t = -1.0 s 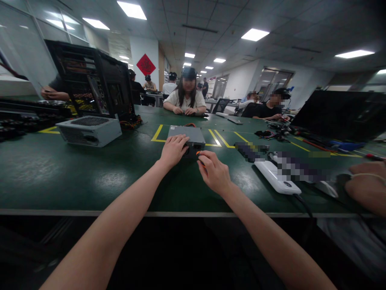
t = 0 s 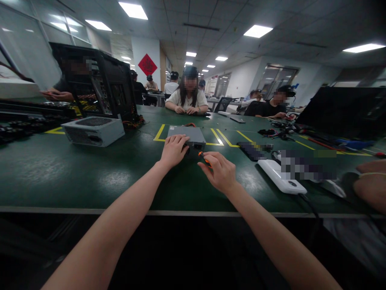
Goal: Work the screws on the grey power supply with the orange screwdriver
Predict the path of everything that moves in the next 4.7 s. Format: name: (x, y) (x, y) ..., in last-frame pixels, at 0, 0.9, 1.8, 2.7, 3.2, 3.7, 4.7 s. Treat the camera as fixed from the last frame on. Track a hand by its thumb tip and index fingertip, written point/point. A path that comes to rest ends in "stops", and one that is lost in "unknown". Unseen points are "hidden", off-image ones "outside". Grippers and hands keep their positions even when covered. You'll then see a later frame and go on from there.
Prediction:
right hand: (202, 165)/(202, 159) (201, 171)/(196, 166) (204, 164)/(202, 158) (201, 166)/(203, 158) (204, 164)/(202, 158) (201, 168)/(196, 162) (198, 173)/(194, 165)

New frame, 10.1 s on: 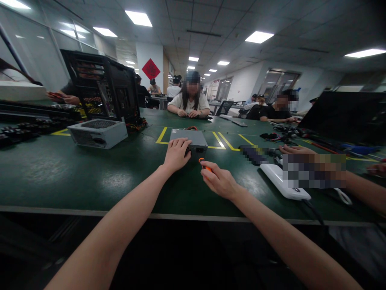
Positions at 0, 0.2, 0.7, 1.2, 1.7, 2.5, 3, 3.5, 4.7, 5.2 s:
right hand: (206, 177)/(201, 172) (204, 174)/(202, 170) (208, 172)/(203, 167) (206, 172)/(205, 167) (207, 171)/(206, 166) (208, 170)/(207, 164) (206, 172)/(207, 166) (206, 174)/(204, 168) (203, 176)/(201, 172) (204, 177)/(200, 174)

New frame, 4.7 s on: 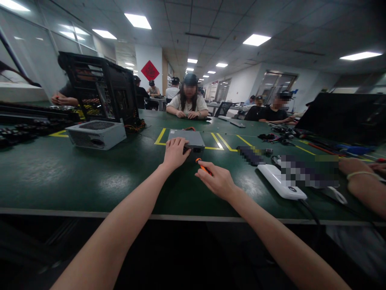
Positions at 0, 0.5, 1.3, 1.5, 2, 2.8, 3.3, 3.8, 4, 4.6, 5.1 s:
right hand: (201, 176)/(199, 173) (201, 178)/(197, 174) (203, 174)/(201, 168) (202, 176)/(199, 171) (201, 175)/(200, 170) (204, 172)/(201, 166) stops

